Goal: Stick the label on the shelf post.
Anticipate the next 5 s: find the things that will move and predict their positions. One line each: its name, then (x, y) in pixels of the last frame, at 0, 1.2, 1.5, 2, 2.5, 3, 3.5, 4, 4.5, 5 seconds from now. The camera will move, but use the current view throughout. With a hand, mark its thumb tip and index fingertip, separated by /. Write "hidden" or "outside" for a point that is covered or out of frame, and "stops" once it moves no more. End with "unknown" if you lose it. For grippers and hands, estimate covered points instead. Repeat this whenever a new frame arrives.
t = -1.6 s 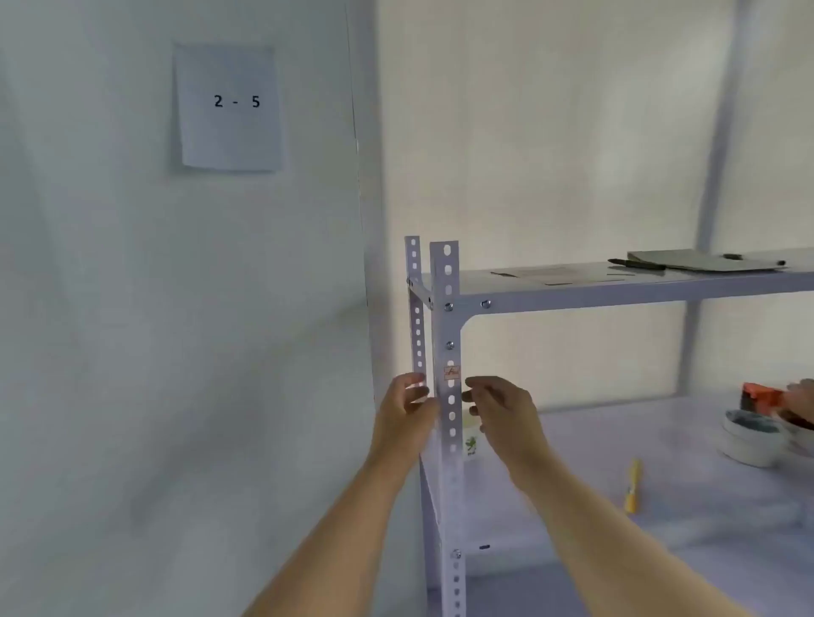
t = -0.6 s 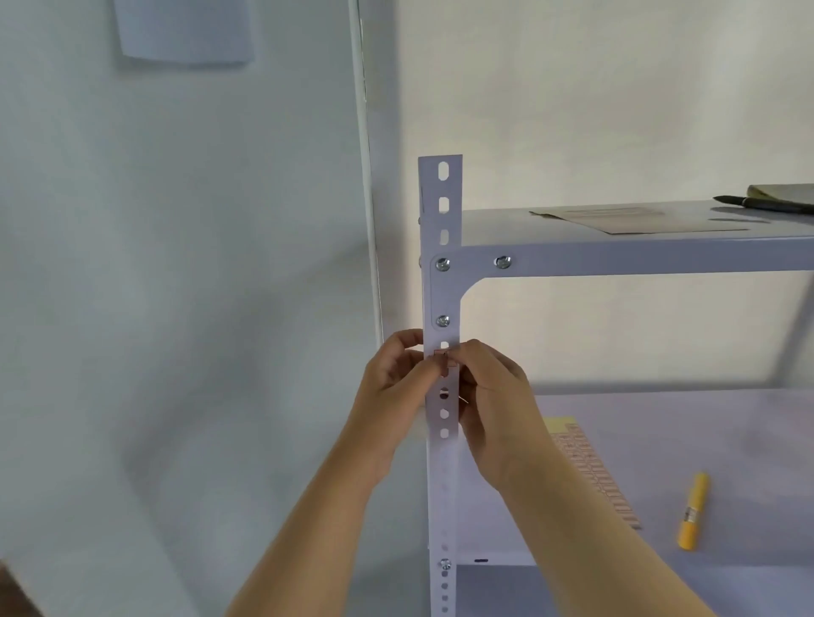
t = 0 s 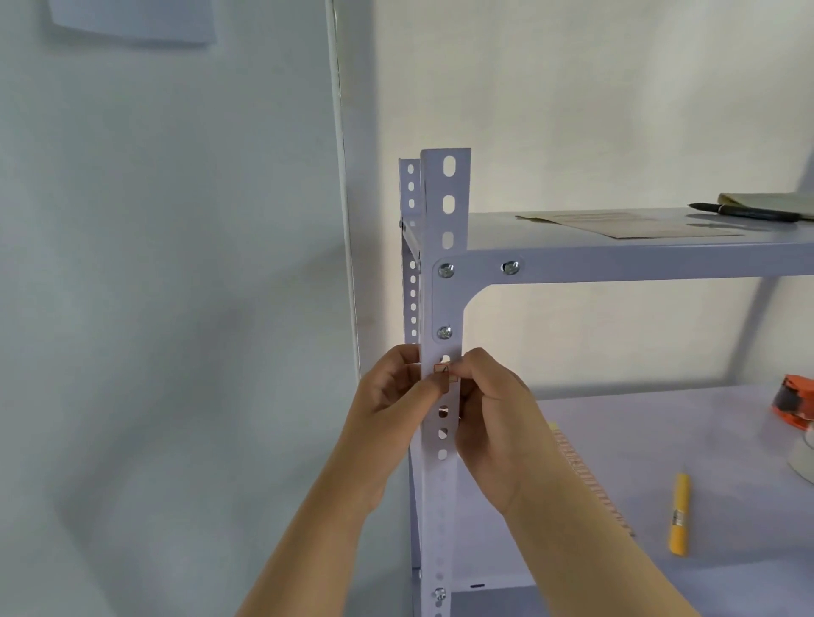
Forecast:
right hand: (448, 372)/(419, 372) (446, 374)/(415, 368) (445, 371)/(412, 365) (445, 372)/(413, 371) (445, 370)/(412, 364) (446, 376)/(428, 387) (465, 367)/(462, 366) (456, 359)/(468, 376) (465, 355)/(469, 374) (452, 374)/(466, 374)

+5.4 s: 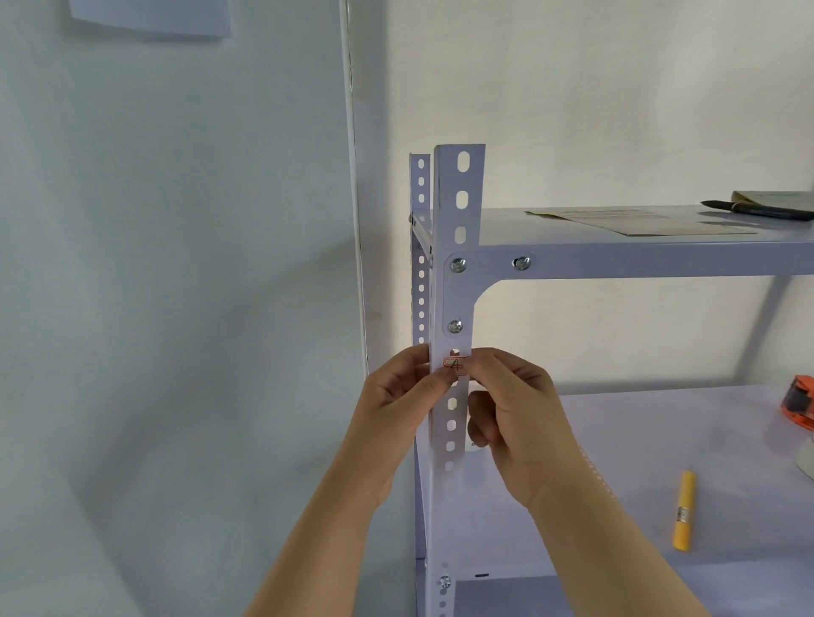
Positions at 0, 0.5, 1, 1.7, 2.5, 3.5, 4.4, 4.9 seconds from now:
right hand: (460, 362)/(447, 378) (451, 361)/(456, 360) (451, 356)/(458, 360) (459, 367)/(457, 370) (472, 363)/(476, 365) (466, 360)/(475, 366) (466, 367)/(471, 370) (467, 377)/(471, 383)

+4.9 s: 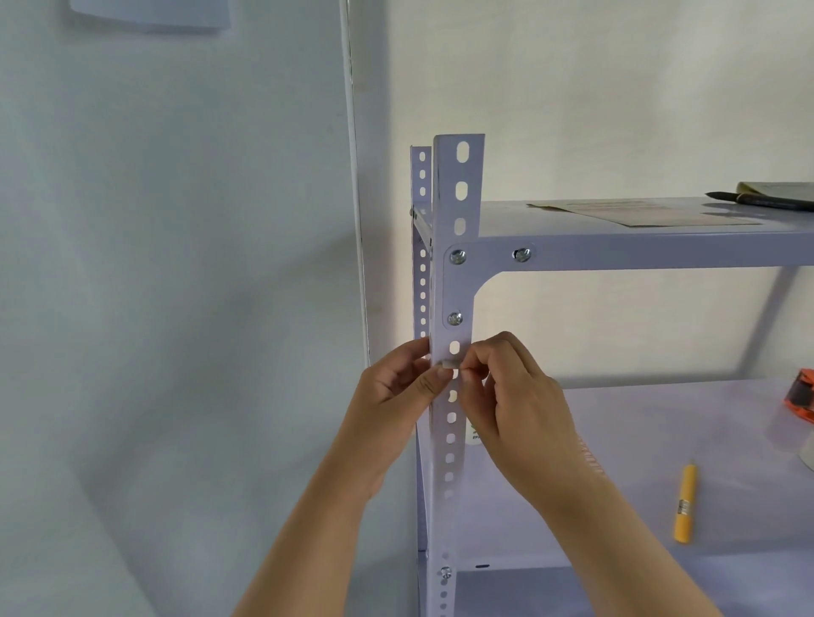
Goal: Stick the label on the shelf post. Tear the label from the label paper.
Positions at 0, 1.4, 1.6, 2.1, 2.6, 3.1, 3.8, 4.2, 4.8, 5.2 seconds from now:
small red-bordered label: (459, 368) (481, 393) (496, 393) (511, 398) (529, 404) (594, 419) (629, 424) (579, 415) (538, 390) hidden
left hand: (446, 368)/(449, 343) (474, 395)/(464, 386) (480, 398)/(498, 395) (499, 406)/(505, 386) (520, 405)/(524, 401) (583, 415)/(613, 422) (617, 432)/(659, 426) (565, 415)/(593, 419) (528, 386)/(543, 387) (465, 385)/(482, 385)
right hand: (466, 369)/(471, 375) (495, 397)/(499, 391) (509, 401)/(518, 400) (520, 408)/(514, 397) (538, 405)/(536, 413) (597, 427)/(607, 398) (630, 433)/(638, 423) (589, 417)/(591, 419) (568, 395)/(561, 394) (596, 392)/(594, 393)

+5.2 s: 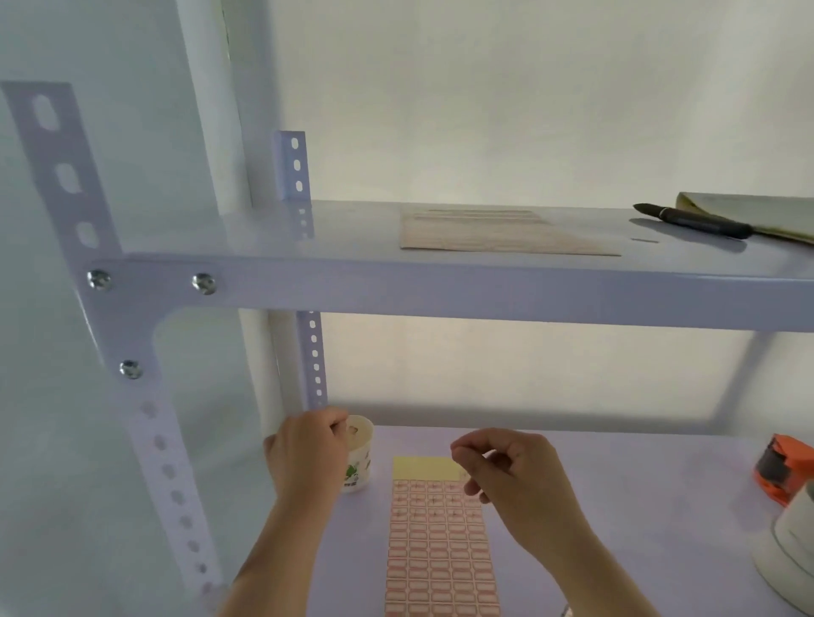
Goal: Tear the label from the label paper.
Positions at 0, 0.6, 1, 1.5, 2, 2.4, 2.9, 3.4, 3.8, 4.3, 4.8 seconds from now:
sheet of red labels with yellow backing: (439, 539) (439, 539) (454, 551) (447, 534) (449, 497) (469, 494) (467, 518) (457, 525) (453, 524) (455, 530) (433, 578)
small red-bordered label with handwriting: (466, 473) (466, 473) (466, 459) (466, 441) (486, 411) (478, 417) (466, 416) (460, 417) (472, 425) (509, 438) (505, 456)
left hand: (332, 422)/(353, 423) (428, 480)/(430, 476) (432, 499)/(422, 463) (438, 486)/(415, 423) (433, 427)/(424, 405) (449, 414)/(451, 384) (459, 402)/(463, 421) (452, 402)/(460, 417) (450, 408)/(454, 421) (442, 424)/(454, 424) (471, 439)/(476, 439)
right hand: (462, 454)/(452, 457) (471, 470)/(466, 459) (477, 479)/(471, 463) (481, 450)/(482, 442) (492, 421)/(494, 420) (489, 416)/(476, 408) (463, 421)/(468, 414) (461, 418)/(457, 418) (481, 420)/(472, 427) (522, 432)/(515, 444) (511, 449)/(509, 461)

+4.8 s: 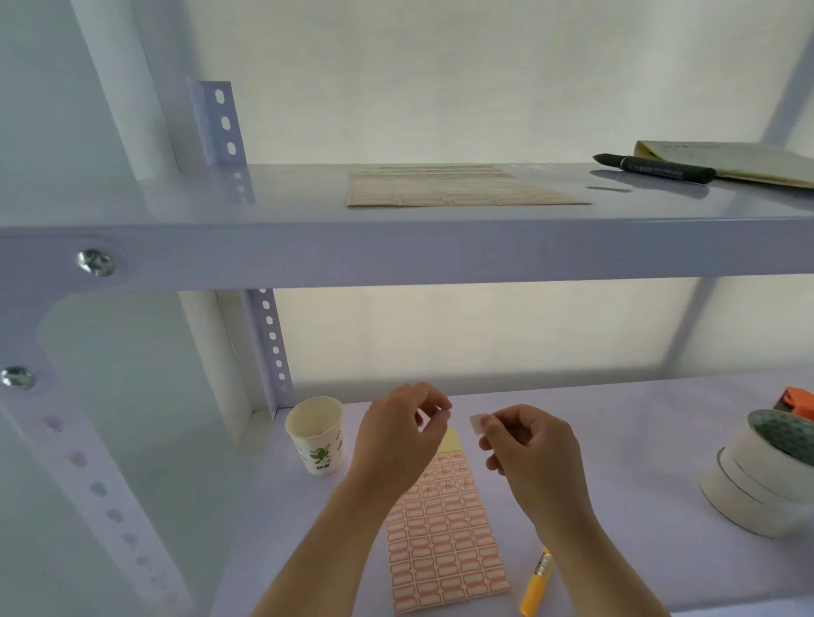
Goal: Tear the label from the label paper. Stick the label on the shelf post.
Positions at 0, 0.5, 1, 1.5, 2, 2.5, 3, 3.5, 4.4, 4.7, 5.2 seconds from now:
small red-bordered label with handwriting: (480, 424) (395, 414) (350, 461) (272, 505) (53, 484) (37, 448) (28, 445) (37, 443) (29, 465) (11, 463) (36, 444)
left hand: (445, 410)/(449, 409) (388, 414)/(400, 416) (335, 459)/(336, 484) (253, 493)/(263, 526) (48, 473)/(48, 496) (35, 444)/(35, 463) (23, 447)/(33, 452) (18, 446)/(26, 459) (45, 461)/(34, 462) (26, 461)/(23, 451) (51, 446)/(36, 444)
right hand: (485, 416)/(484, 428) (408, 435)/(385, 427) (376, 460)/(354, 459) (297, 496)/(270, 508) (71, 470)/(67, 458) (37, 448)/(66, 428) (51, 443)/(49, 434) (63, 440)/(62, 415) (23, 487)/outside outside (40, 445)/(39, 444)

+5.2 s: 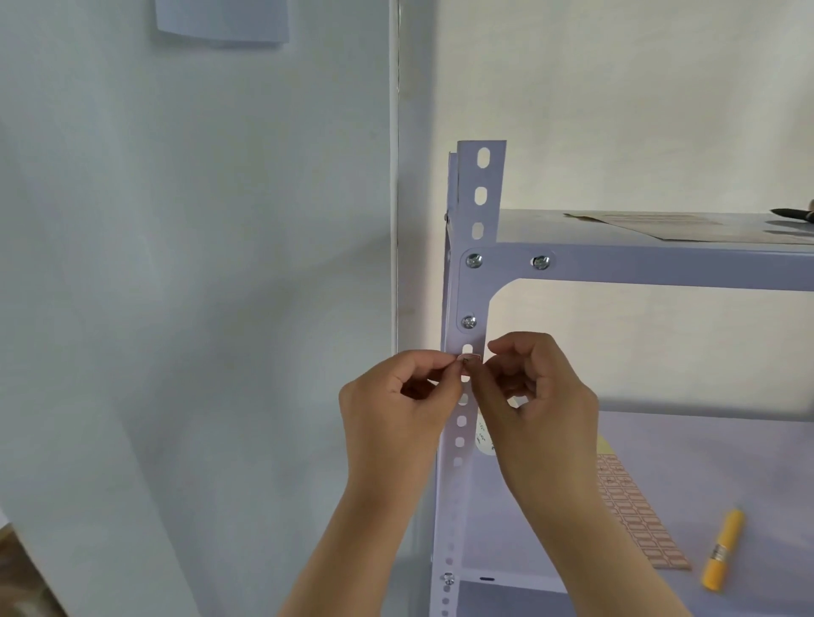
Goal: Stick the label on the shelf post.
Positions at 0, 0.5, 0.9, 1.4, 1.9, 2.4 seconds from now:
left hand: (455, 366)/(458, 362) (459, 361)/(444, 353) (453, 361)/(447, 334) (455, 350)/(448, 331) (443, 365)/(447, 331) (454, 349)/(449, 329)
right hand: (473, 359)/(490, 355) (470, 358)/(494, 345) (474, 369)/(471, 347) (477, 352)/(475, 358) (461, 367)/(477, 363) (472, 348)/(482, 367)

